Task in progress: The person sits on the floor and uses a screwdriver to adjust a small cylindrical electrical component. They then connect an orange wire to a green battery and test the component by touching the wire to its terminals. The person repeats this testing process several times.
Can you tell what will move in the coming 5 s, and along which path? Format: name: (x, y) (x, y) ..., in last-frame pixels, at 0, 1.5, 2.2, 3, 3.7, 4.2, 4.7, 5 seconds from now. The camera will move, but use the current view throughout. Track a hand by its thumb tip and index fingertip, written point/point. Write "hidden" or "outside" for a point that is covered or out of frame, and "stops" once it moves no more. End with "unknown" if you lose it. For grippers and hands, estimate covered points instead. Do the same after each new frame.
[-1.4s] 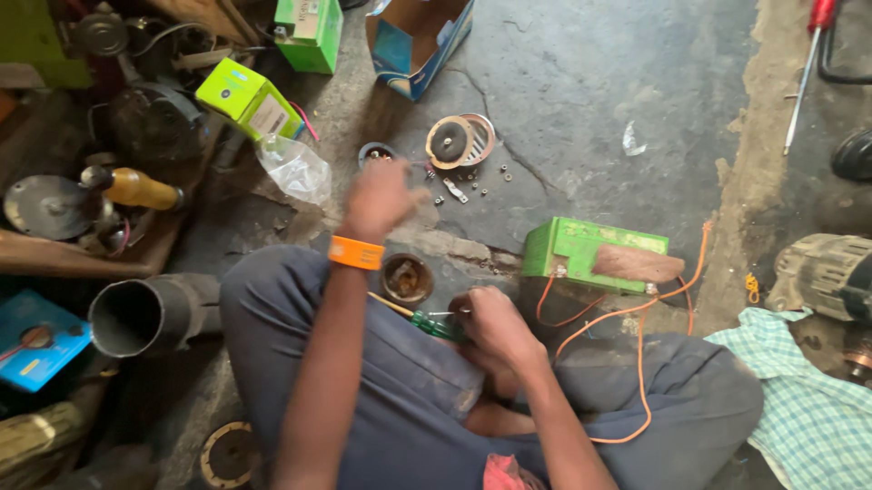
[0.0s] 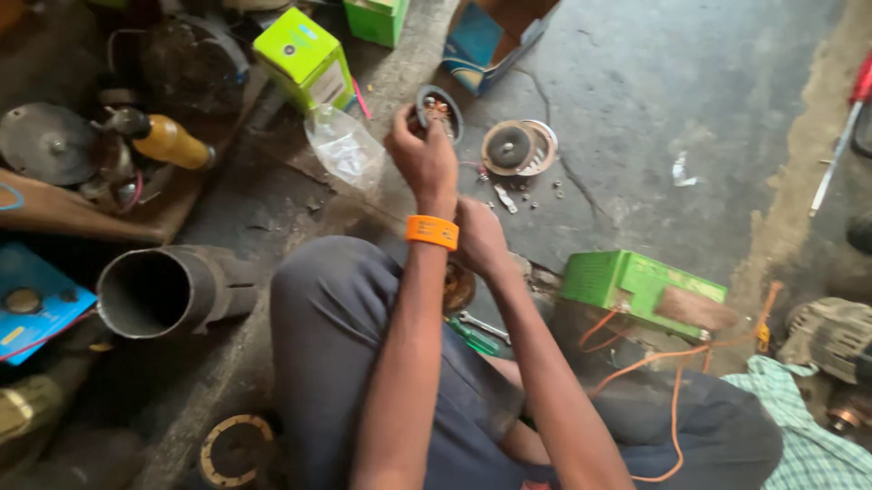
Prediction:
black round horn housing: (437, 116) (447, 158) stops
brown sandpaper piece: (696, 310) (695, 315) (653, 299) (657, 307) (647, 308) stops
small dull metal contact piece: hidden (735, 349) (674, 325) (647, 326) (646, 327) hidden hidden hidden
orange wire: (620, 372) (583, 364) (585, 374) (579, 382) (567, 372) (558, 365) stops
left hand: (431, 113)/(417, 102) (682, 342)/(723, 325) (638, 331)/(682, 290) (638, 329)/(666, 310) (621, 326)/(670, 311) stops
right hand: (437, 225)/(446, 214) (756, 358)/(750, 347) (681, 332)/(681, 321) (660, 333)/(648, 336) (649, 328)/(631, 348) (643, 323)/(625, 348) (656, 325)/(633, 347) (645, 326)/(625, 349)

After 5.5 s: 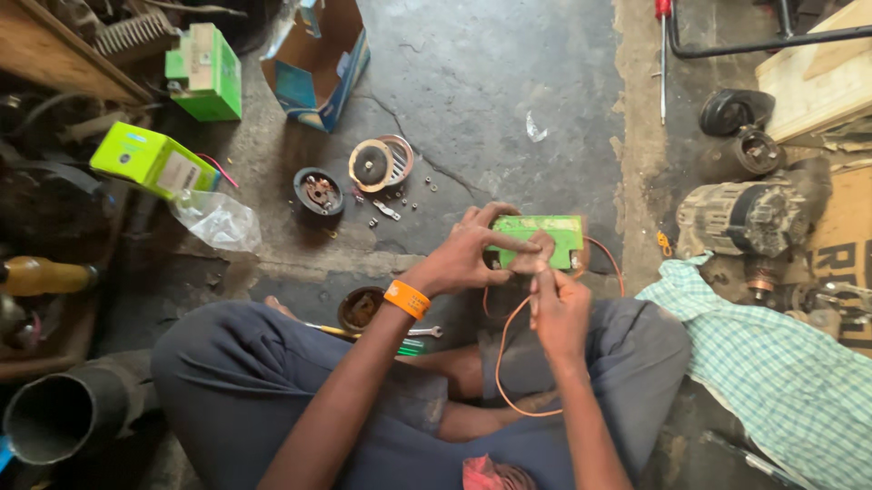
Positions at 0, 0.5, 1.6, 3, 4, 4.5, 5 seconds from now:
right hand: (532, 272)/(525, 299) (547, 282)/(547, 261) (540, 274)/(546, 265) (532, 278)/(528, 267) (536, 276)/(533, 265) (539, 278)/(536, 267) (542, 292)/(536, 280)

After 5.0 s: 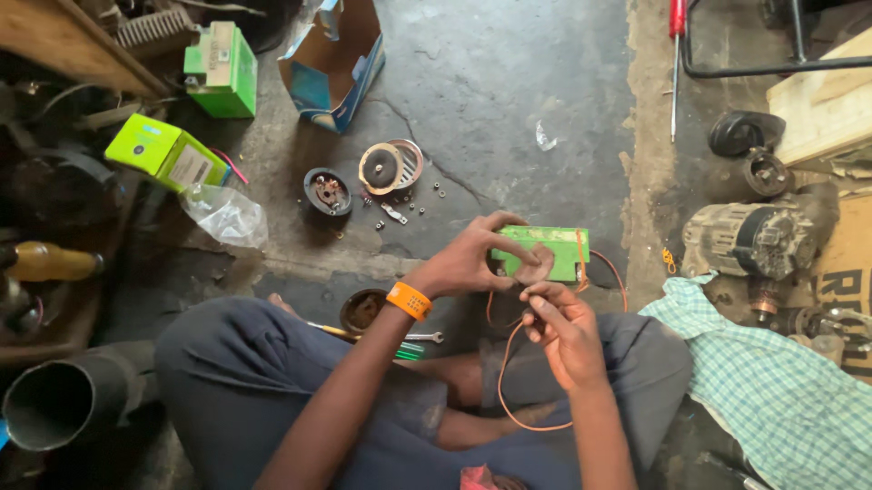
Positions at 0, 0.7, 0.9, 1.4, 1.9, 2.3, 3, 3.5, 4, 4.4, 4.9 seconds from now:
brown sandpaper piece: (534, 265) (551, 255) (551, 262) (547, 261) (551, 272) (555, 280) (555, 265) (556, 267) (556, 267) (557, 272) (559, 264)
shiny metal contact strip: (394, 214) (394, 214) (411, 221) (463, 241) (528, 267) (556, 284) (540, 282) (557, 274) (544, 282) (559, 278) (557, 275)
orange wire: (508, 347) (489, 372) (489, 372) (489, 372) (508, 379) (525, 358) (524, 346) (524, 347) (524, 346) (527, 348) (526, 339)
left hand: (510, 286)/(532, 262) (547, 276)/(550, 245) (550, 284)/(552, 245) (542, 285)/(547, 245) (539, 291)/(549, 250) (546, 297)/(558, 259) (540, 289)/(563, 247) stops
right hand: (541, 304)/(535, 292) (388, 242)/(390, 239) (393, 218)/(395, 216) (395, 209)/(398, 200) (529, 280)/(516, 271) (559, 299)/(548, 294) (552, 289)/(543, 310) stops

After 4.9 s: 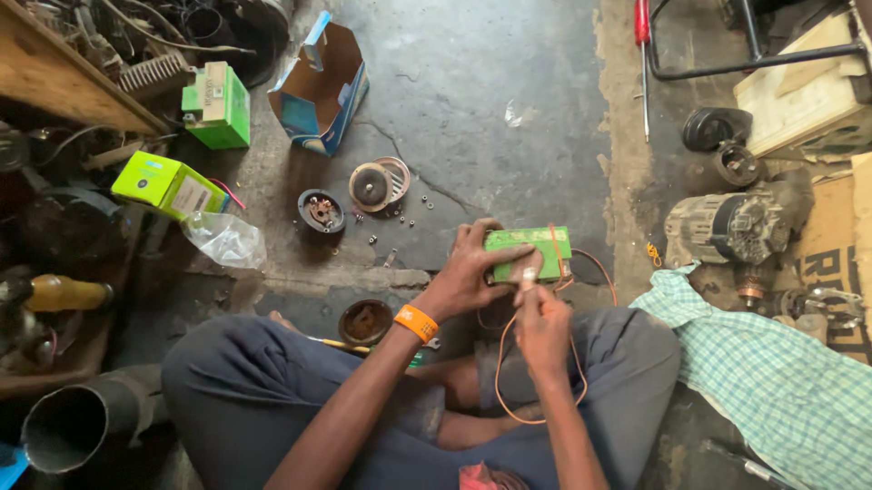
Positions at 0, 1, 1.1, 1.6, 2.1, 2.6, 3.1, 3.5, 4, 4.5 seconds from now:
shiny metal contact strip: (529, 276) (546, 273) (542, 273) (521, 279) (526, 275) (513, 281) (508, 288) (502, 290) (528, 275) (539, 293)
right hand: (522, 291)/(514, 312) (544, 282)/(534, 304) (540, 282)/(530, 304) (528, 286)/(520, 309) (520, 286)/(514, 313) (517, 291)/(513, 316) (517, 291)/(513, 318) (515, 291)/(512, 317) (519, 288)/(515, 316) (527, 292)/(528, 280)

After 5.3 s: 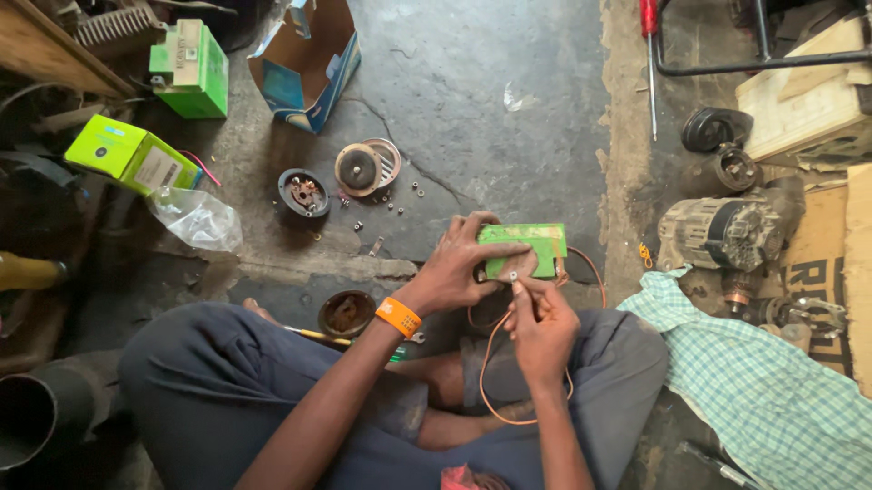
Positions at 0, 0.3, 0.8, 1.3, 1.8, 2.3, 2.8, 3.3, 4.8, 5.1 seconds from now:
shiny metal contact strip: (514, 278) (529, 272) (523, 273) (517, 278) (531, 277) (517, 287) (509, 281) (525, 280) (538, 289) (529, 280)
right hand: (524, 285)/(523, 277) (528, 283)/(526, 270) (523, 282)/(523, 269) (511, 290)/(515, 285) (518, 285)/(519, 286) (518, 287)/(518, 285) (518, 290)/(518, 287) (523, 292)/(526, 292) (549, 285)/(549, 277) (541, 285)/(544, 278)

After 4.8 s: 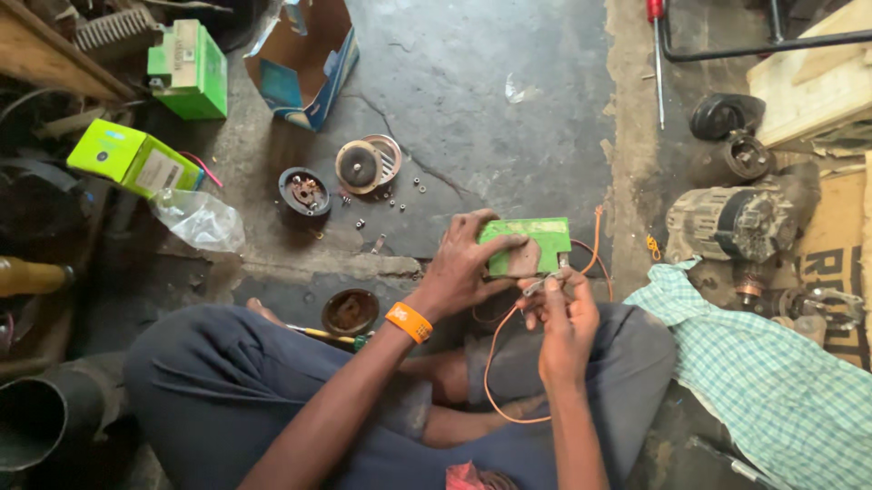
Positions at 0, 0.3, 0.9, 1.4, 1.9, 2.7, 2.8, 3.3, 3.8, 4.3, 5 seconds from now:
brown sandpaper piece: (523, 257) (521, 257) (519, 257) (517, 259) (513, 263) (525, 256) (529, 252) (541, 249) (535, 252) (536, 257) (532, 263)
shiny metal contact strip: (540, 284) (531, 275) (513, 275) (522, 273) (527, 271) (548, 271) (545, 271) (532, 275) (536, 271) (543, 272) (531, 276)
left hand: (510, 282)/(522, 236) (510, 284)/(519, 237) (507, 283)/(516, 235) (507, 285)/(515, 237) (486, 279)/(528, 248) (519, 267)/(530, 250) (516, 279)/(521, 265) (512, 274)/(532, 262) (503, 288)/(530, 258) (507, 285)/(530, 267) (499, 286)/(534, 257)
right hand: (551, 281)/(551, 272) (543, 280)/(546, 273) (518, 284)/(514, 285) (526, 279)/(517, 296) (533, 280)/(523, 294) (556, 278)/(543, 291) (555, 278)/(543, 291) (542, 282)/(529, 293) (534, 278)/(524, 295) (549, 279)/(539, 296) (534, 283)/(524, 301)

